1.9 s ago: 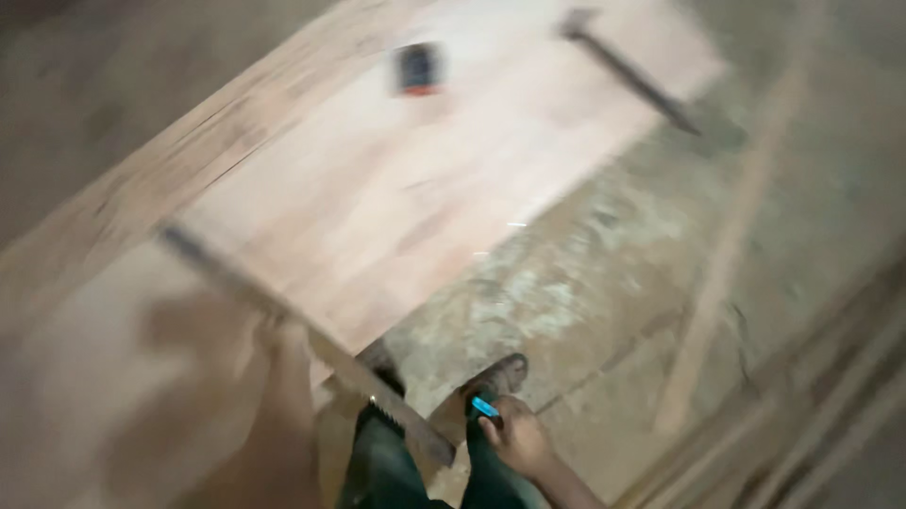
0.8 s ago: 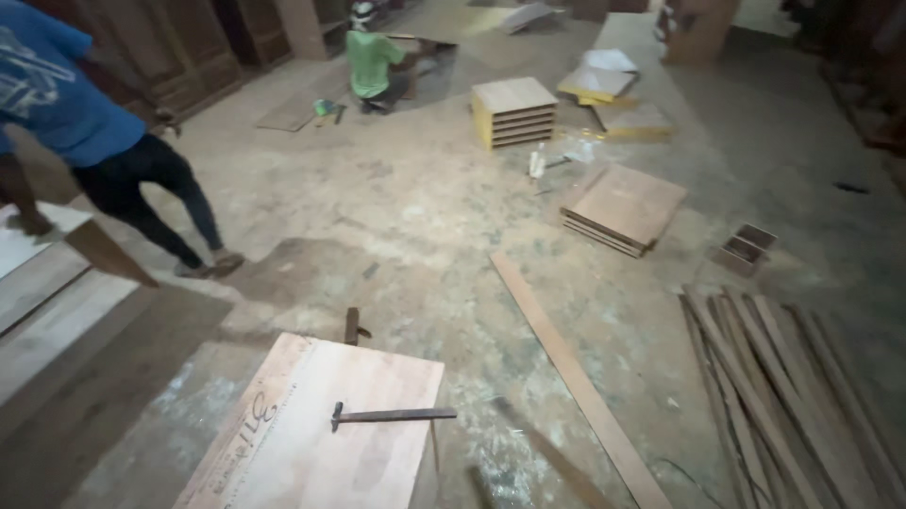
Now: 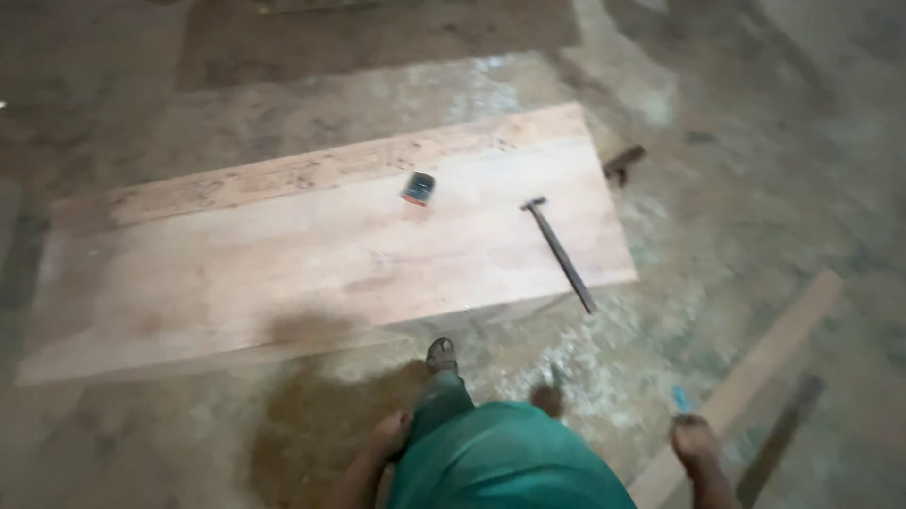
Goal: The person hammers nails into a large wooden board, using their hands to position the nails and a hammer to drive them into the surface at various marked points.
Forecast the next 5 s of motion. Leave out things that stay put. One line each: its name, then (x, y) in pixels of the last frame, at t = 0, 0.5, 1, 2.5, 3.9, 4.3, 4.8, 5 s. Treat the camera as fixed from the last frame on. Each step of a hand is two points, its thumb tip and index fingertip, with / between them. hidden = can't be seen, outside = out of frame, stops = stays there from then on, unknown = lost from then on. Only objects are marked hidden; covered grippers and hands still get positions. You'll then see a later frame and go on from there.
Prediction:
blue pen: (682, 403) (493, 320) (562, 191) stops
wooden-handled hammer: (559, 254) (559, 254) (520, 215) (536, 228) (470, 212) (457, 239) (434, 140) (411, 122)
small cardboard box of nails: (418, 188) (418, 188) (418, 188) (391, 265) (527, 175) stops
bunch of loose nails: hidden (350, 301) (338, 255) (428, 131) stops
left hand: (410, 417)/(408, 413) (368, 356)/(364, 350) (369, 285)/(356, 265) (383, 239)/(383, 239) (354, 189)/(350, 182) (373, 118)/(371, 105) (374, 116)/(370, 90) (373, 116)/(369, 89)
right hand: (664, 400)/(671, 403) (498, 328)/(498, 321) (535, 224)/(548, 224) (534, 227)/(556, 228) (473, 220)/(474, 227) (452, 268)/(459, 274) (442, 186)/(453, 176) (430, 174)/(435, 151)

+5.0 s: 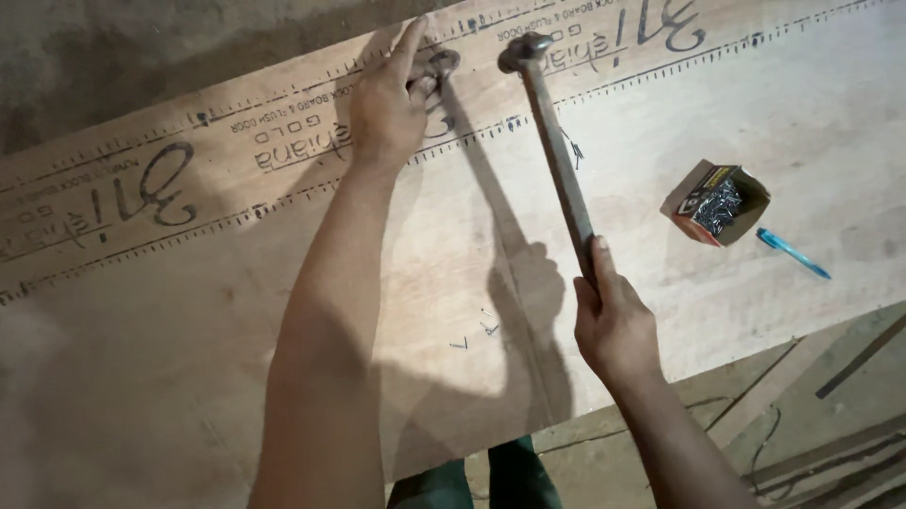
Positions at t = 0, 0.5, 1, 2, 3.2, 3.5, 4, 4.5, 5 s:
wooden-handled hammer: (566, 187) (518, 155) (509, 167) (546, 178) (550, 186) (540, 186) (562, 204) (562, 214) (538, 199)
left hand: (425, 85)/(420, 17) (426, 70)/(422, 22) (431, 79)/(428, 26) (496, 360)/(492, 327) (470, 342)/(476, 332) (457, 314)/(454, 295) (444, 179)/(444, 149) (449, 134)/(459, 93) (452, 128)/(456, 107)
right hand: (580, 284)/(602, 237) (550, 271)/(558, 217) (541, 269)/(549, 217) (561, 281)/(577, 239) (565, 281)/(581, 242) (560, 275)/(574, 229) (566, 286)/(597, 238) (573, 292)/(597, 252) (558, 285)/(567, 238)

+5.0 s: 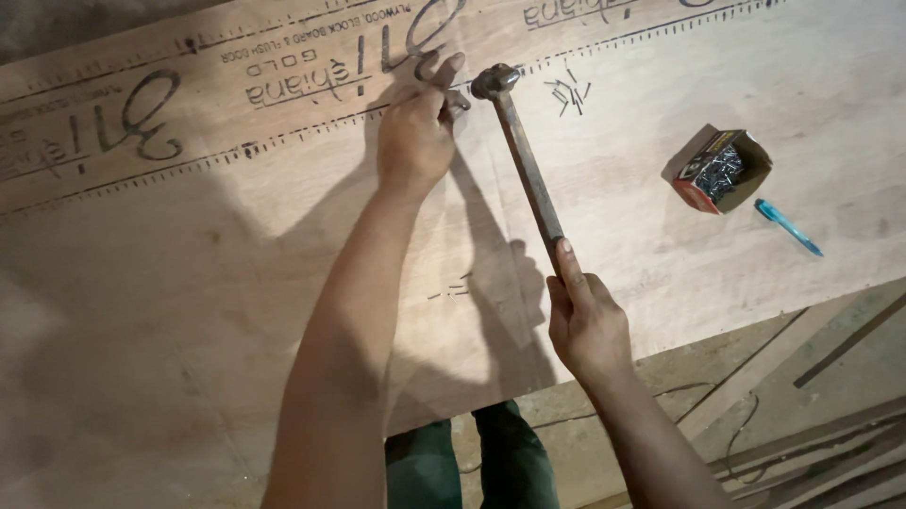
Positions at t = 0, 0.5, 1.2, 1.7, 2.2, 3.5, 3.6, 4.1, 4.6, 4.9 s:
wooden-handled hammer: (535, 194) (536, 195) (559, 218) (543, 219) (536, 226) (566, 240) (568, 236) (594, 219) (536, 208) (523, 209)
left hand: (445, 109)/(451, 87) (459, 99)/(461, 55) (460, 304)/(454, 296) (458, 314)/(453, 298) (461, 314)/(454, 304) (428, 218)/(429, 205) (437, 190)/(441, 179) (449, 155)/(447, 100) (437, 153)/(448, 102) (442, 151)/(450, 103)
right hand: (552, 285)/(564, 238) (546, 279)/(555, 233) (556, 287)/(565, 248) (549, 292)/(558, 253) (550, 294)/(558, 255) (566, 294)/(588, 263) (568, 287)/(583, 270) (579, 282)/(595, 273) (556, 280)/(563, 237) (546, 278)/(546, 236)

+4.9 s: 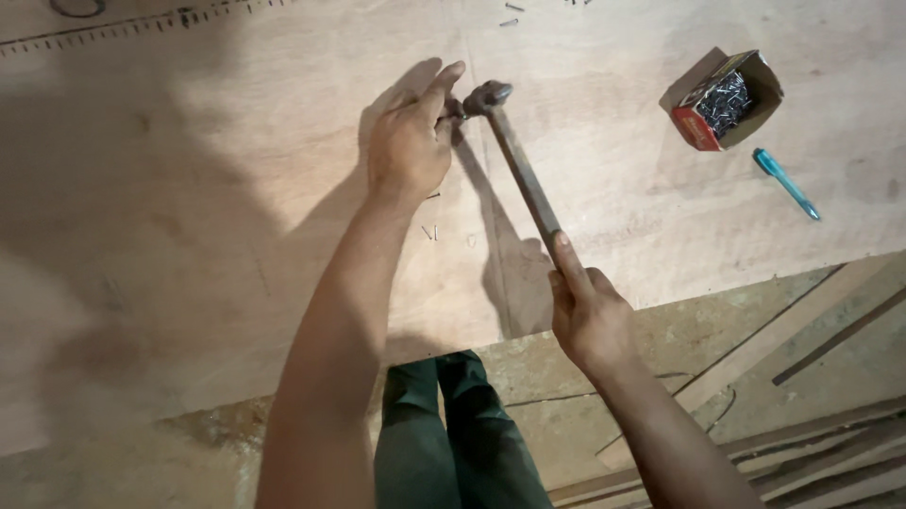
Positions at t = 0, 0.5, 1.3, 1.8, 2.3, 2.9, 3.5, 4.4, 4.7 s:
wooden-handled hammer: (537, 201) (535, 196) (559, 226) (551, 215) (548, 203) (600, 268) (558, 254) (543, 258) (550, 264)
left hand: (445, 121)/(459, 64) (454, 126)/(454, 71) (445, 217)/(444, 201) (437, 218)/(445, 201) (431, 210)/(436, 201) (457, 202)/(457, 154) (457, 192)/(473, 147) (464, 191)/(477, 156) (403, 226)/(402, 204)
right hand: (554, 279)/(562, 237) (557, 281)/(564, 237) (553, 280)/(563, 243) (555, 280)/(564, 246) (561, 268)/(568, 232) (582, 312)/(604, 272) (566, 305)/(579, 268) (556, 313)/(564, 276) (566, 316)/(574, 284)

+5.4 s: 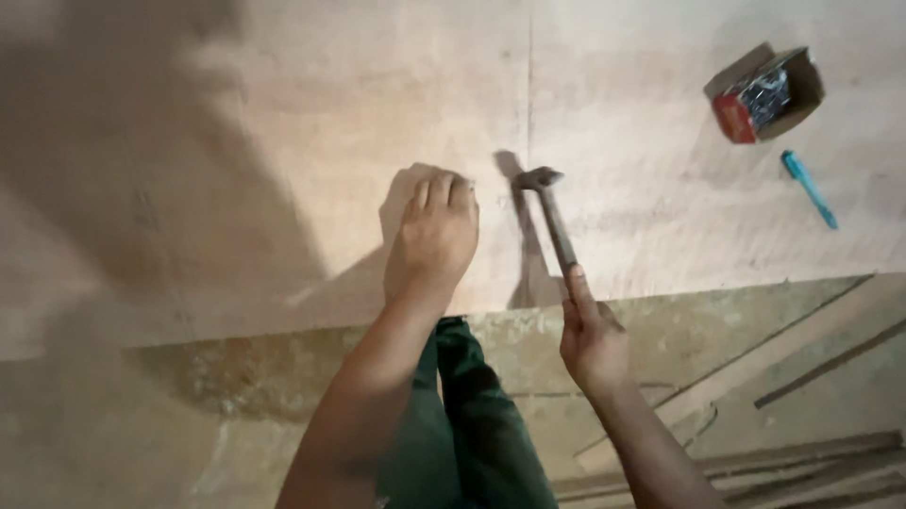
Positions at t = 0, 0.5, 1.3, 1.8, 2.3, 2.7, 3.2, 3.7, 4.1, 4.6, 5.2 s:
wooden-handled hammer: (565, 254) (583, 278) (588, 260) (598, 305) (594, 294) (587, 295) (576, 295) (579, 292) (585, 293) (570, 293) (570, 296)
left hand: (471, 197)/(465, 186) (446, 204)/(452, 189) (457, 191)/(467, 184) (494, 228)/(516, 187) (490, 219)/(521, 192) (488, 221)/(533, 185) (511, 222)/(533, 189) (498, 212)/(518, 179) (506, 207)/(525, 179) (504, 209)/(521, 178) (505, 217)/(524, 189)
right hand: (578, 312)/(588, 281) (568, 307)/(578, 276) (564, 308)/(583, 272) (577, 357)/(594, 327) (572, 352)/(591, 316) (567, 354)/(585, 319) (564, 350)/(578, 316) (571, 358)/(585, 324) (573, 353)/(589, 324) (567, 354)/(576, 322) (570, 358)/(579, 329)

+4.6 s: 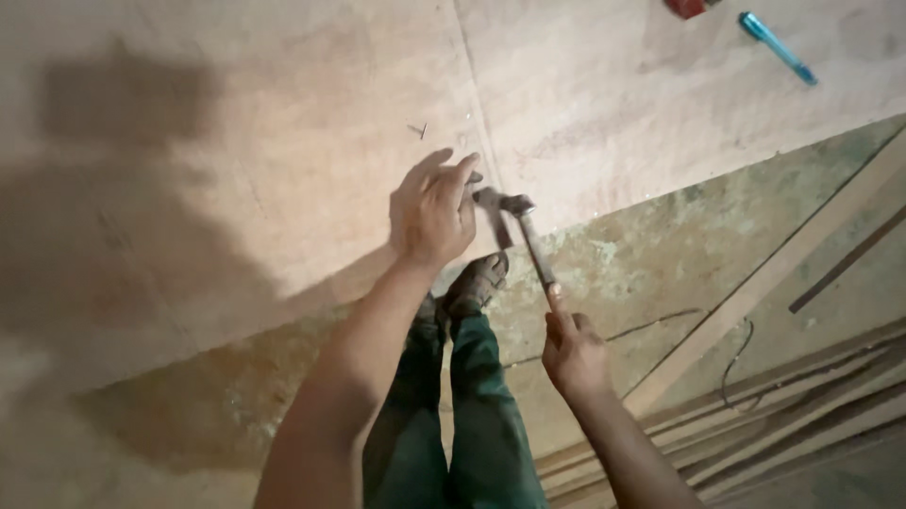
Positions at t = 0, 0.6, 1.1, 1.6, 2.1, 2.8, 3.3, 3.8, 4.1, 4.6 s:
wooden-handled hammer: (544, 271) (543, 276) (589, 271) (557, 274) stops
bunch of loose nails: hidden hidden hidden (543, 13) (309, 11) outside outside outside outside (144, 178)
left hand: (470, 192)/(481, 158) (473, 200)/(486, 169) (493, 244)/(493, 197) (358, 275)/(330, 235) (382, 273)/(368, 241) (413, 238)/(398, 198) (444, 222)/(429, 171) (220, 231)/(214, 210) (255, 212)/(256, 187) (233, 151)/(158, 109)
right hand: (558, 328)/(562, 297) (561, 333)/(566, 303) (586, 271)/(604, 235) (554, 115)/(614, 49) (313, 130)/(332, 34) (437, 134)/(475, 64) (440, 106)/(483, 46) (217, 190)/(207, 103) (417, 138)/(457, 86) (462, 132)/(494, 105)

